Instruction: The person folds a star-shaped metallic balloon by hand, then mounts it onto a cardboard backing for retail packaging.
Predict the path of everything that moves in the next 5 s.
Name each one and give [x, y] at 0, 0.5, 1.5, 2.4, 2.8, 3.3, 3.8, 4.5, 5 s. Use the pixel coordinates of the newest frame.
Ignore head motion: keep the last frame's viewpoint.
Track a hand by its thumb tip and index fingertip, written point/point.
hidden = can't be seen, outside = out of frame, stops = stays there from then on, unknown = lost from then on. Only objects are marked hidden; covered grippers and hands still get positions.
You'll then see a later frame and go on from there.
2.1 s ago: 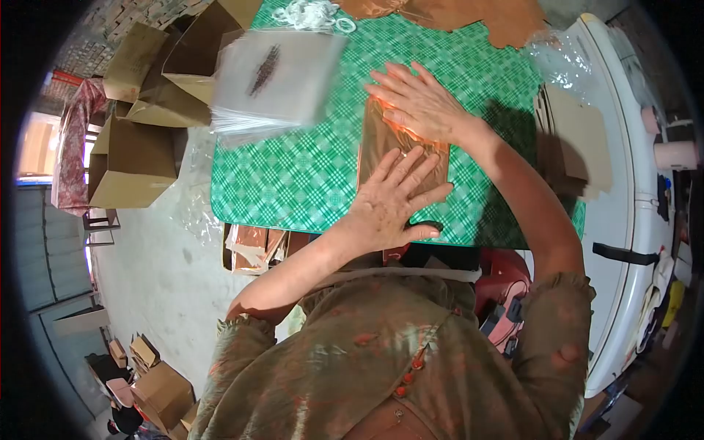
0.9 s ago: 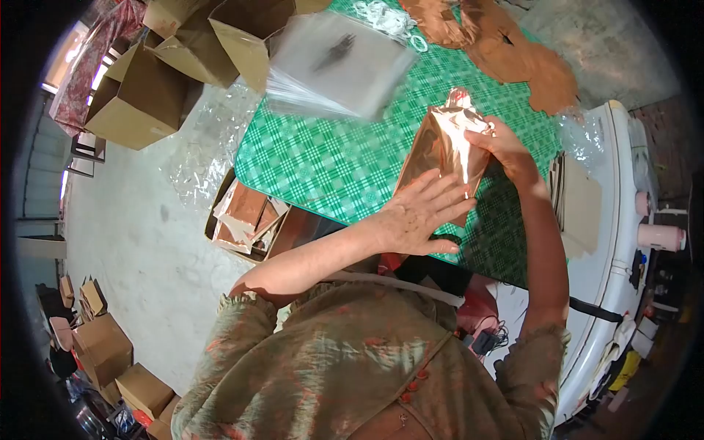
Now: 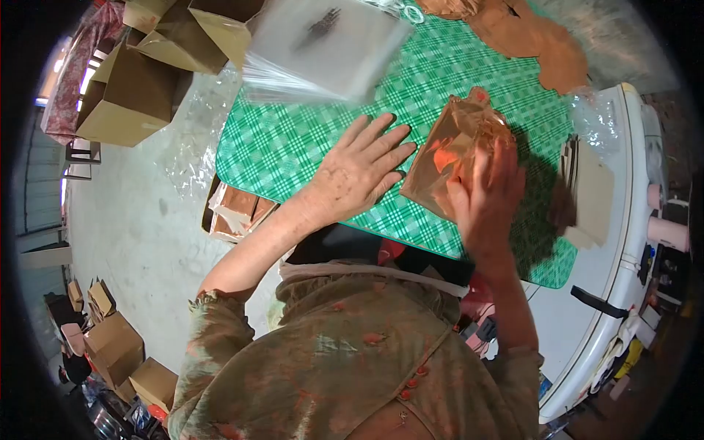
copper foil balloon: [456, 159] [453, 154] [455, 151] [457, 152] [457, 152] [462, 151] [463, 157] [477, 162] [476, 163]
left hand: [398, 176]/[412, 144] [395, 176]/[421, 148] [410, 184]/[425, 156] [410, 187]/[430, 157] [402, 185]/[435, 157] [393, 196]/[426, 164] [469, 179]/[487, 132] [466, 184]/[483, 140] [456, 187]/[481, 153]
right hand: [453, 182]/[483, 142] [430, 198]/[464, 148] [420, 203]/[443, 154] [420, 210]/[438, 156] [421, 206]/[439, 155] [420, 205]/[439, 156] [419, 202]/[438, 165] [457, 191]/[485, 149] [462, 188]/[490, 145]

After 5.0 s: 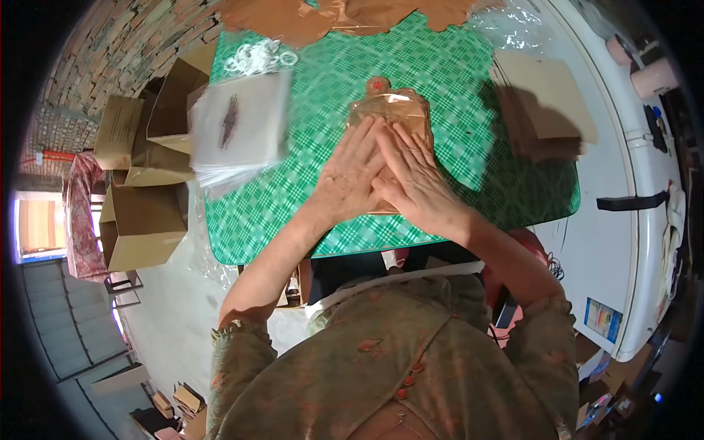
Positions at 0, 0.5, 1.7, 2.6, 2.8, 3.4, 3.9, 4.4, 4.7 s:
right hand: [378, 181]/[384, 128] [416, 107]/[423, 73] [446, 183]/[442, 152] [422, 213]/[410, 169] [419, 216]/[409, 173] [421, 224]/[407, 184] [432, 232]/[417, 181] [432, 248]/[428, 197] [435, 242]/[432, 195]

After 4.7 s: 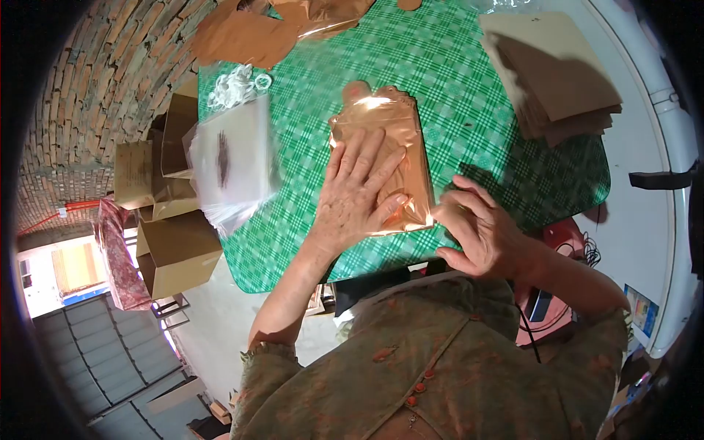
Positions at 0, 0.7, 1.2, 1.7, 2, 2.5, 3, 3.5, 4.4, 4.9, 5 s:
copper foil balloon: [381, 162] [377, 165] [376, 163] [380, 165] [379, 171] [382, 166] [367, 131] [378, 248] [380, 240] stops
left hand: [405, 198]/[400, 152] [402, 196]/[400, 148] [402, 198]/[396, 149] [399, 200]/[391, 149] [399, 200]/[387, 145] [400, 199]/[388, 147] [358, 195]/[288, 144] [362, 282]/[364, 256] [368, 291]/[377, 264] [355, 221]/[351, 177] [363, 222]/[360, 179]
right hand: [442, 259]/[431, 210] [417, 276]/[418, 224] [414, 182]/[411, 121] [389, 115]/[403, 93] [382, 125]/[399, 114] [384, 129]/[410, 118] [387, 115]/[390, 110] [431, 257]/[409, 250] [437, 263]/[421, 256] stops

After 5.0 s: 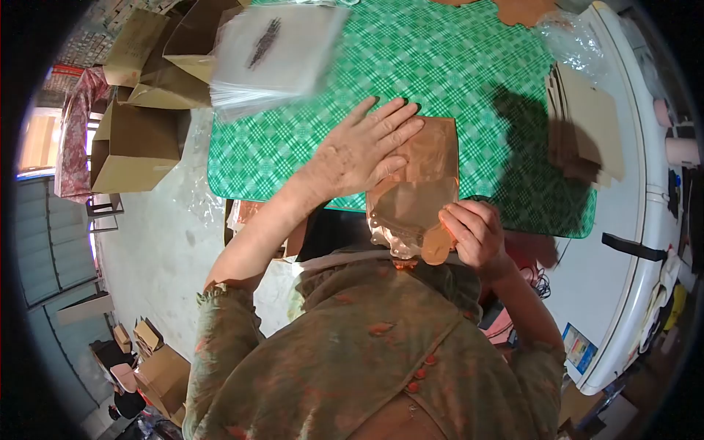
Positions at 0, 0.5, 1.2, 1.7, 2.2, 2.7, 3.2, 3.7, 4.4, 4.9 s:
copper foil balloon: [414, 185] [415, 183] [413, 189] [415, 190] [416, 186] [414, 168] [416, 161] [412, 159] stops
left hand: [404, 158]/[421, 119] [403, 163]/[419, 121] [402, 161]/[422, 122] [394, 184]/[409, 131] [373, 229]/[397, 208] [386, 227]/[389, 205] [375, 206]/[370, 196] [375, 190]/[370, 186] [416, 221]/[433, 162] [422, 226]/[428, 157]
right hand: [453, 227]/[445, 213] [417, 178]/[425, 120] [456, 226]/[446, 209] [448, 233]/[440, 212] [447, 228]/[442, 211] [460, 210]/[459, 201] [457, 208]/[458, 194] [451, 184]/[461, 187] [449, 180]/[458, 183] [453, 174]/[460, 173]

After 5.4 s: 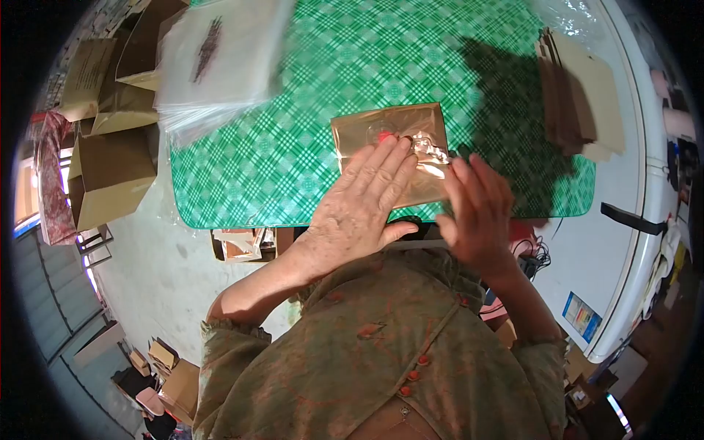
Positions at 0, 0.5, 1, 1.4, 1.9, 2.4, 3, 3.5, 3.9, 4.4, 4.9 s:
copper foil balloon: [392, 157] [391, 156] [392, 159] [391, 162] [390, 156] [394, 160] [396, 162] [397, 162] [405, 162] [398, 189] [373, 173]
left hand: [415, 231]/[411, 155] [414, 227]/[413, 155] [425, 234]/[419, 160] [422, 231]/[415, 159] [415, 221]/[409, 164] [414, 221]/[417, 160] [414, 221]/[420, 162] [414, 224]/[420, 164] [394, 207]/[374, 133] [380, 226]/[376, 182] [356, 190]/[349, 185]
right hand: [434, 214]/[446, 173] [416, 228]/[421, 169] [418, 221]/[421, 168] [409, 227]/[426, 155] [385, 188]/[395, 120] [429, 130]/[426, 97] [421, 100]/[432, 100] [440, 171]/[438, 171] [444, 170]/[443, 178] [449, 197]/[447, 204] [537, 147]/[555, 121]

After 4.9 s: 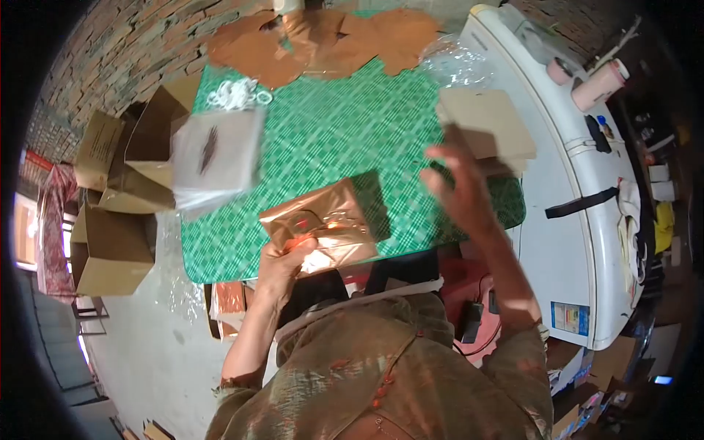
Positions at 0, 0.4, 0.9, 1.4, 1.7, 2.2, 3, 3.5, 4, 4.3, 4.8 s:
copper foil balloon: [320, 227] [301, 209] [301, 211] stops
left hand: [309, 239]/[306, 237] [295, 225]/[294, 216] [293, 226]/[290, 221] stops
right hand: [421, 177]/[430, 155] [470, 108]/[484, 90] [480, 91]/[479, 90] [490, 89]/[486, 81] [491, 79]/[490, 74] [486, 91]/[491, 91] [480, 91]/[481, 89] [458, 145]/[459, 101] [445, 147]/[448, 131] [466, 122]/[467, 117] [421, 165]/[429, 152]

